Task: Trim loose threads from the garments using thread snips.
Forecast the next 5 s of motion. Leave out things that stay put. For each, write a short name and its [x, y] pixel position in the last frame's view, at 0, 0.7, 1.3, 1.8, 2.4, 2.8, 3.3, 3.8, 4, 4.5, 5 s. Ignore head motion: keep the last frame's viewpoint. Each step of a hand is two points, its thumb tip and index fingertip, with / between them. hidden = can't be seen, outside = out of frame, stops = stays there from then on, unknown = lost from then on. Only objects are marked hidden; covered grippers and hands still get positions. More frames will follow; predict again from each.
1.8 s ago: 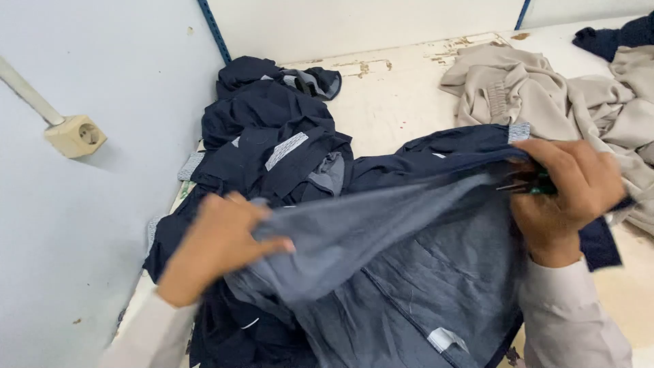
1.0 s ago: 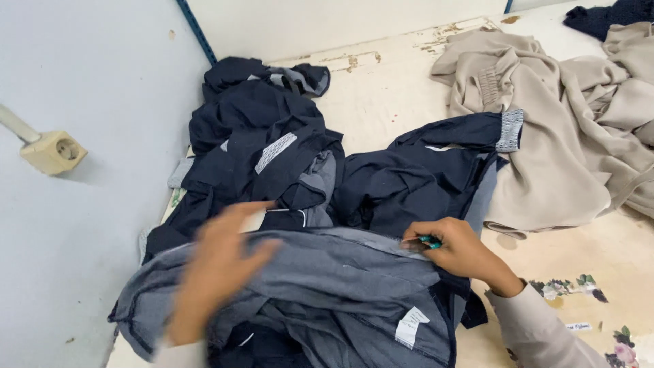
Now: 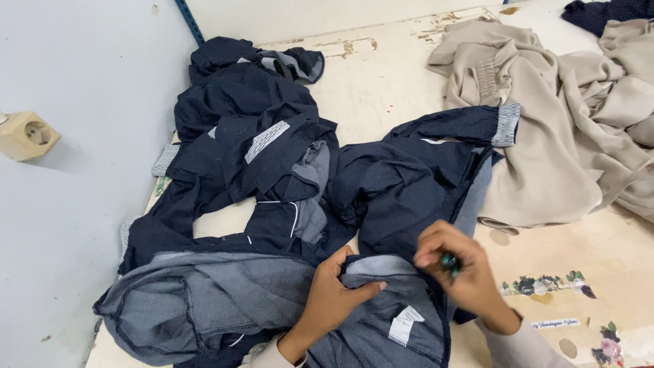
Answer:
navy garment with grey inner side: [291, 305] [287, 302] [284, 303] [282, 302] [280, 304] [281, 304] [264, 304] [265, 316] [265, 317] [265, 313] [250, 314]
teal thread snips: [449, 264] [395, 283] [393, 282] [434, 280] [407, 284] [401, 283] [459, 273] [440, 302] [420, 305] [430, 317] [418, 304]
left hand: [385, 284]/[360, 277] [375, 274]/[352, 276] [372, 273]/[351, 276] [381, 277]/[354, 282] [375, 275]/[354, 277] [375, 274]/[354, 278] [394, 297]/[351, 263] [381, 299]/[347, 290] [376, 298]/[348, 288] [378, 296]/[347, 284] [374, 308]/[355, 279]
right hand: [417, 258]/[417, 262] [373, 278]/[394, 275] [372, 279]/[392, 273] [416, 263]/[412, 266] [387, 279]/[404, 270] [380, 281]/[400, 272] [429, 266]/[442, 278] [401, 289]/[399, 278] [399, 286]/[384, 294] [398, 298]/[399, 311] [397, 285]/[390, 291]

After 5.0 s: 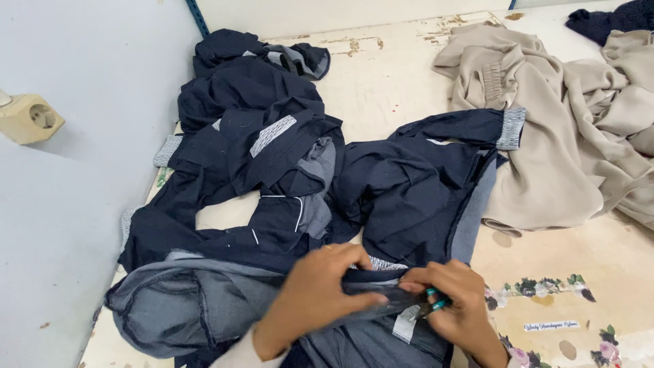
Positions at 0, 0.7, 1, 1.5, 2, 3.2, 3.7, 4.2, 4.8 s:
navy garment with grey inner side: [261, 305] [273, 310] [275, 308] [273, 310] [274, 312] [275, 315] [338, 314] [344, 325] [343, 324]
teal thread snips: [431, 301] [457, 286] [433, 291] [408, 297] [433, 277] [410, 293] [436, 293] [415, 284] [401, 273]
left hand: [387, 303]/[367, 274] [389, 304]/[365, 280] [389, 296]/[354, 276] [393, 301]/[354, 276] [385, 291]/[348, 271] [385, 298]/[360, 280] [343, 263]/[329, 284] [374, 289]/[352, 272] [376, 292]/[348, 266]
right hand: [410, 281]/[402, 287] [424, 273]/[424, 272] [403, 274]/[403, 280] [412, 293]/[383, 275] [418, 277]/[428, 270] [381, 302]/[395, 268] [425, 282]/[411, 282] [422, 294]/[390, 282] [397, 274]/[377, 263]

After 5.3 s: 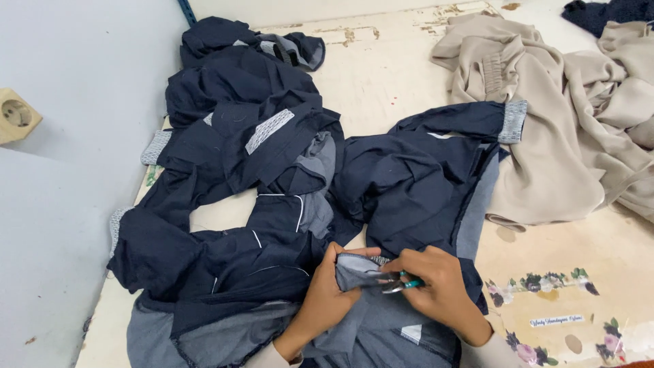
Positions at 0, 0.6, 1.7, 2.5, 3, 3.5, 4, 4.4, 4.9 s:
navy garment with grey inner side: [358, 327] [356, 322] [347, 302] [349, 321] [348, 329] [365, 318] [358, 322] [356, 312] [356, 301]
teal thread snips: [406, 283] [380, 280] [370, 268] [365, 270] [380, 262] [373, 255] [373, 263] [416, 248] [496, 230]
left hand: [360, 290]/[357, 264] [376, 279]/[349, 258] [358, 265]/[332, 257] [363, 270]/[331, 258] [371, 277]/[351, 255] [377, 289]/[352, 252] [371, 278]/[341, 252] [359, 266]/[351, 244] [308, 279]/[310, 262]
right hand: [409, 278]/[384, 274] [392, 278]/[365, 272] [372, 254]/[353, 254] [366, 261]/[350, 262] [373, 252]/[356, 258] [382, 255]/[368, 249] [381, 263]/[361, 260] [410, 239]/[396, 247] [479, 215]/[470, 224]

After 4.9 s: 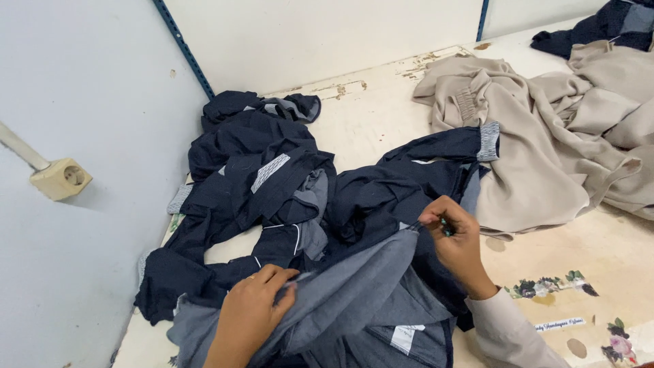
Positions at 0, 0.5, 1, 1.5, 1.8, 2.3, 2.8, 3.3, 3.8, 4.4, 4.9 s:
navy garment with grey inner side: [332, 302] [307, 307] [283, 336] [294, 326] [296, 327] [274, 319] [289, 317] [286, 315] [288, 320] stops
teal thread snips: [443, 226] [425, 243] [414, 284] [402, 270] [384, 289] [389, 271] [357, 264] [364, 258] [380, 254] [403, 291] [388, 296]
left hand: [293, 289]/[295, 274] [228, 252]/[236, 263] [380, 296]/[345, 299] [382, 296]/[355, 295] [380, 299]/[351, 300] [346, 282]/[329, 280] [372, 301]/[352, 300] [363, 291]/[328, 297] [364, 293]/[330, 296] [367, 299]/[355, 294] [368, 299]/[347, 299]
right hand: [426, 214]/[423, 224] [408, 228]/[407, 239] [426, 282]/[394, 279] [377, 269]/[377, 253] [373, 289]/[365, 292] [388, 274]/[377, 277] [373, 263]/[350, 262] [362, 262]/[353, 261] [358, 266]/[361, 238] [381, 289]/[398, 290] [367, 295]/[385, 291]

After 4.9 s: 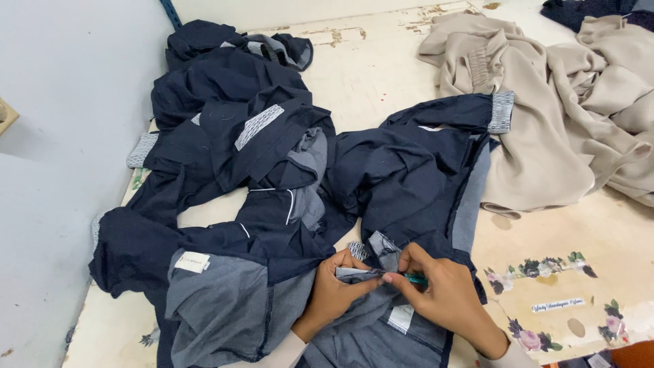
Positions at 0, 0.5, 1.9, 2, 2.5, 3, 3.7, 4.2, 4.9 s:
navy garment with grey inner side: [291, 302] [289, 300] [288, 304] [291, 304] [278, 298] [286, 304] [289, 306] [286, 308] [282, 304]
teal thread snips: [410, 278] [394, 281] [427, 263] [429, 261] [437, 264] [424, 263] [417, 276] [402, 274] [407, 269]
left hand: [385, 279]/[361, 279] [378, 281]/[353, 281] [382, 278]/[358, 277] [383, 279]/[356, 278] [357, 253]/[355, 261] [385, 295]/[356, 256] [378, 280]/[387, 249] [378, 284]/[380, 240] [366, 267]/[358, 236]
right hand: [387, 277]/[405, 272] [375, 279]/[395, 272] [405, 264]/[425, 252] [404, 269]/[413, 249] [407, 268]/[411, 275] [402, 263]/[403, 269] [396, 277]/[413, 265] [382, 273]/[401, 255] [379, 271]/[372, 264]

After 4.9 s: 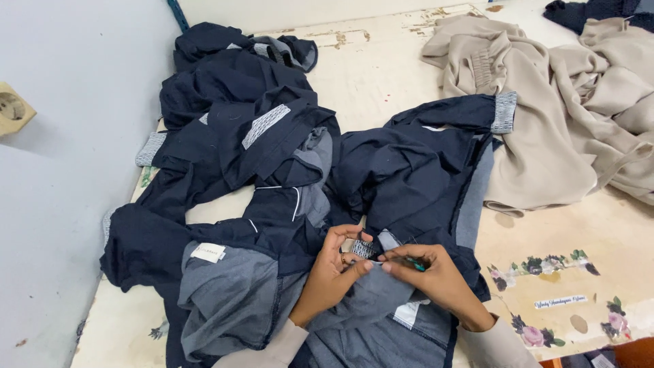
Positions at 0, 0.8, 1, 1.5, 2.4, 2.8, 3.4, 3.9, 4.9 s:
navy garment with grey inner side: [288, 296] [293, 298] [294, 299] [294, 298] [293, 297] [295, 298] [330, 267] [333, 279] [339, 301]
teal thread snips: [411, 264] [451, 231] [502, 216] [508, 248] [468, 248] [496, 258] [472, 271] [436, 238] [402, 250]
left hand: [370, 261]/[362, 231] [391, 302]/[380, 292] [391, 296]/[378, 282] [390, 295]/[378, 266] [391, 305]/[374, 252] [392, 294]/[389, 281] [321, 171]/[332, 147] [360, 283]/[333, 227] [361, 292]/[345, 240]
right hand: [383, 265]/[376, 259] [448, 236]/[431, 223] [480, 202]/[483, 201] [488, 240]/[502, 220] [456, 250]/[456, 227] [468, 254]/[462, 250] [439, 273]/[438, 246] [420, 242]/[422, 226] [402, 257]/[390, 231]

